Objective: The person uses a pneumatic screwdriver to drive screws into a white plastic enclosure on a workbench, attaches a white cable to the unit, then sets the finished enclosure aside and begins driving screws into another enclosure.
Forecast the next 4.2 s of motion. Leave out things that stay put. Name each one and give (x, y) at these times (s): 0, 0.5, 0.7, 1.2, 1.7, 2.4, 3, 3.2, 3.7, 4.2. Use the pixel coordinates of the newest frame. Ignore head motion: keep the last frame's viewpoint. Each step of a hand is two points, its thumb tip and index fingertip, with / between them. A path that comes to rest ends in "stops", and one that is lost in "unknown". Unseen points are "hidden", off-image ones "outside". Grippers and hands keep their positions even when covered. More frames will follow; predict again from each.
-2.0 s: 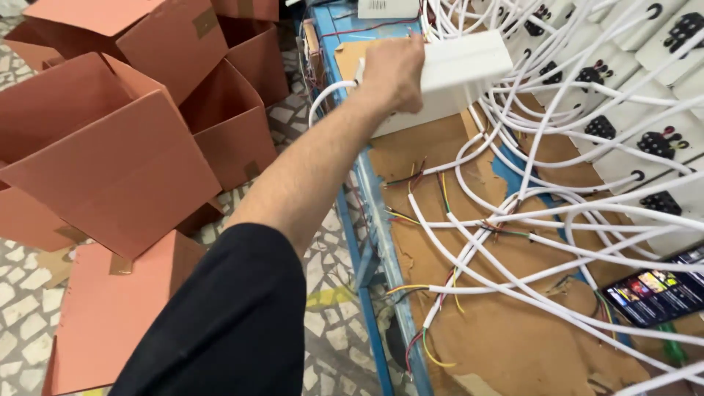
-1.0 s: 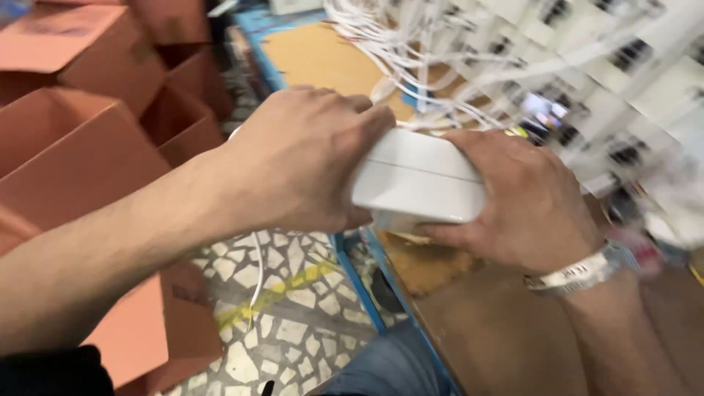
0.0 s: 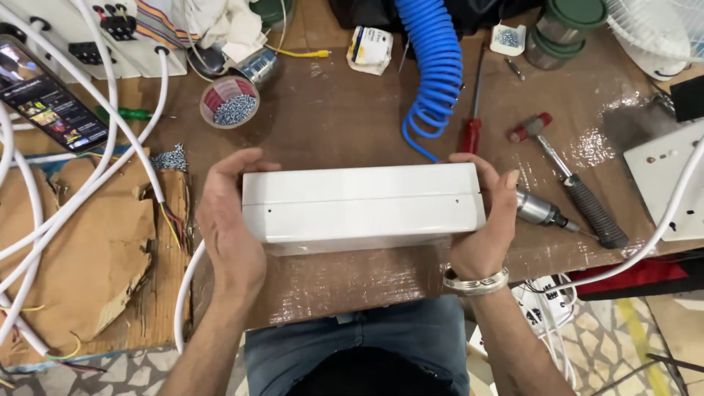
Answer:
white rectangular enclosure with cable: (363, 207) (349, 208) (343, 206) (344, 221) (339, 201) (338, 186) (339, 178) (340, 179) (349, 166) (349, 167)
left hand: (233, 181)/(260, 157) (182, 188)/(233, 176) (194, 192)/(231, 179) (288, 263)/(229, 230) (290, 256)/(219, 225) (289, 231)/(219, 200) (175, 135)/(241, 130) (175, 138)/(240, 134) (167, 128)/(241, 122) (201, 116)/(262, 124)
right hand: (518, 173)/(457, 156) (501, 174)/(441, 166) (494, 175)/(438, 165) (493, 187)/(436, 175) (500, 167)/(440, 156) (482, 146)/(432, 138) (471, 135)/(421, 137) (472, 130)/(426, 139) (490, 131)/(435, 143) (487, 135)/(437, 148)

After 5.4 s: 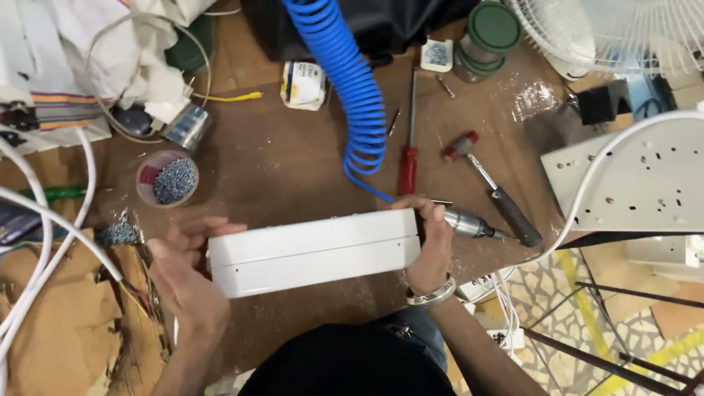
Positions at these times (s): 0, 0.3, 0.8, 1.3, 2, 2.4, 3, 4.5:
white rectangular enclosure with cable: (313, 252) (316, 253) (315, 255) (310, 260) (308, 258) (305, 243) (303, 233) (300, 238)
small red-headed mallet: (495, 189) (495, 189) (495, 189) (495, 189) (495, 189) (495, 189) (495, 189) (423, 310)
left hand: (152, 244)/(219, 223) (158, 247)/(222, 231) (149, 252)/(213, 237) (151, 247)/(212, 235) (119, 252)/(194, 232) (136, 258)/(198, 233) (277, 261)/(239, 224) (321, 278)/(289, 209)
right hand: (447, 208)/(399, 210) (442, 204)/(395, 208) (429, 206)/(389, 212) (412, 221)/(384, 224) (421, 211)/(384, 214) (424, 186)/(378, 191) (427, 183)/(380, 188) (396, 284)/(394, 304)

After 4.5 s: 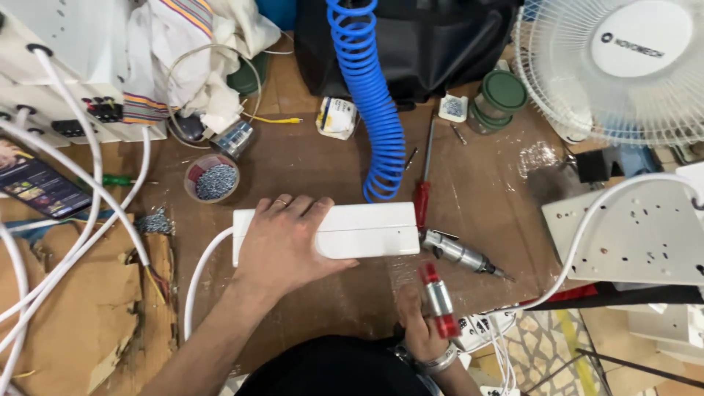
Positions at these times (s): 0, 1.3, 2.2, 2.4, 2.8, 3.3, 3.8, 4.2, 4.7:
white rectangular enclosure with cable: (328, 233) (327, 226) (333, 223) (327, 216) (361, 228) (372, 237) stops
small red-headed mallet: (436, 304) (339, 287) (492, 203) stops
silver pneumatic screwdriver with blue coiled hose: (455, 253) (455, 253) (444, 245) (465, 235) (536, 229) (482, 237) (480, 232) (487, 220) (493, 212)
small silver screw: hidden hidden hidden hidden hidden hidden hidden (243, 189) (337, 246)
left hand: (345, 266)/(323, 204) (204, 219)/(251, 217) (220, 214)/(243, 211) (216, 210)/(229, 207) (260, 197)/(268, 197) (247, 181)/(243, 174) (217, 183)/(222, 181) (241, 189)/(240, 174) (333, 252)/(337, 228)
right hand: (408, 294)/(405, 314) (350, 310)/(343, 307) (442, 263)/(454, 229) (448, 264)/(456, 261) (501, 248)/(499, 211) (461, 253)/(458, 215) (461, 248)/(458, 210) (464, 234)/(463, 192) (462, 230)/(464, 181)

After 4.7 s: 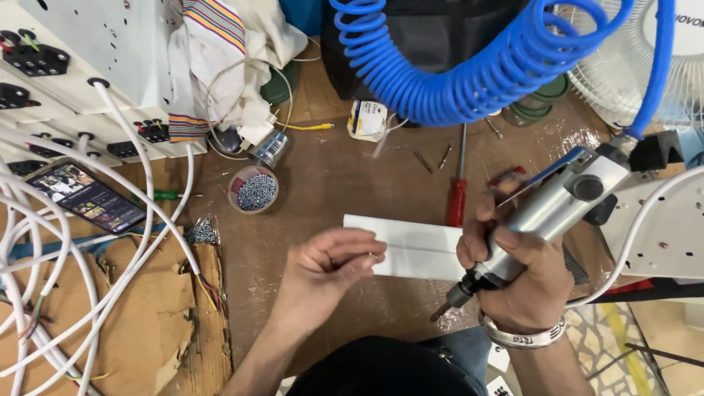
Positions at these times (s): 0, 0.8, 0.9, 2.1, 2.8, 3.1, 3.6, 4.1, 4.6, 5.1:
white rectangular enclosure with cable: (418, 249) (418, 249) (418, 249) (413, 254) (432, 262) stops
silver pneumatic screwdriver with blue coiled hose: (544, 223) (554, 203) (554, 202) (515, 211) (454, 222) (435, 219) (411, 222) (420, 225) (429, 232) (402, 229)
small silver screw: (373, 255) (408, 276) (406, 275) (377, 254) (364, 254) hidden hidden hidden hidden hidden
left hand: (369, 261)/(372, 237) (397, 285)/(403, 275) (396, 282)/(402, 272) (388, 257)/(359, 207) (384, 256)/(364, 237) (378, 248)/(365, 242) (375, 241)/(364, 235) (376, 243)/(365, 236) (379, 244)/(364, 238) (377, 248)/(368, 230)
right hand: (508, 241)/(508, 188) (509, 208)/(529, 166) (509, 208)/(532, 165) (461, 200)/(480, 174) (405, 220)/(422, 185) (390, 219)/(403, 186) (367, 225)/(380, 195) (375, 225)/(389, 193) (387, 228)/(398, 192) (365, 230)/(373, 206)

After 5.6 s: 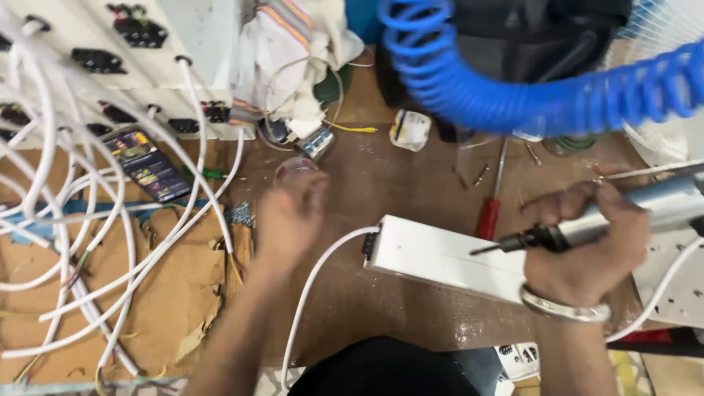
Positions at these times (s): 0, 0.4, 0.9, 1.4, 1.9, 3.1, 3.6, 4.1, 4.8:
white rectangular enclosure with cable: (456, 262) (456, 262) (456, 262) (456, 262) (456, 262) (438, 254) stops
silver pneumatic screwdriver with blue coiled hose: (616, 217) outside outside outside outside (682, 285) (643, 286) (637, 307) (599, 284)
small silver screw: hidden hidden hidden (520, 295) (526, 293) (524, 268) (519, 268) stops
left hand: (321, 186)/(321, 176) (298, 182)/(296, 181) (442, 267)/(442, 249) (512, 300)/(513, 290) (522, 302)/(523, 291) (526, 303)/(502, 253) (518, 286)/(499, 253) (516, 299)/(501, 250) (501, 303)/(499, 260)
right hand: (601, 202)/(590, 199) outside outside outside outside/(703, 251) (618, 260)/(644, 237) (579, 267)/(619, 235) (565, 273)/(606, 246) (530, 268)/(540, 254)

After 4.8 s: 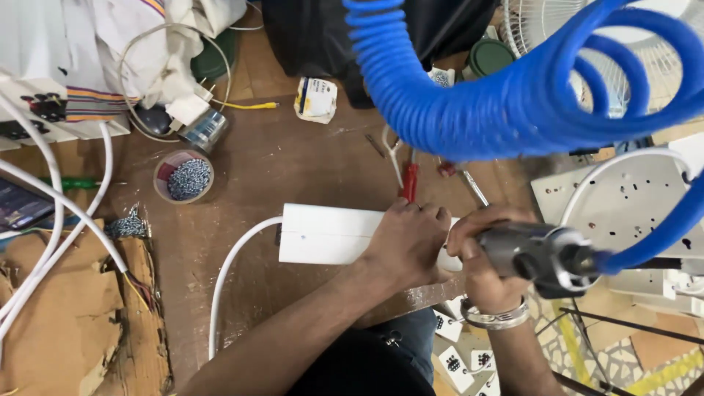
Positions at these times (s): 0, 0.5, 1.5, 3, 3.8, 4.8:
white rectangular enclosure with cable: (371, 238) (370, 237) (371, 238) (414, 256) (414, 256) (379, 233)
silver pneumatic screwdriver with blue coiled hose: (523, 253) (526, 245) (526, 246) (504, 207) (498, 194) (618, 265)
left hand: (441, 280)/(436, 237) (443, 277)/(439, 234) (451, 254)/(456, 225) (465, 228)/(466, 184) (506, 250)/(473, 193) (451, 247)/(440, 228)
right hand: (461, 246)/(468, 230) (470, 239)/(484, 209) (472, 236)/(487, 212) (462, 220)/(466, 215) (450, 216)/(466, 188) (534, 256)/(553, 226)

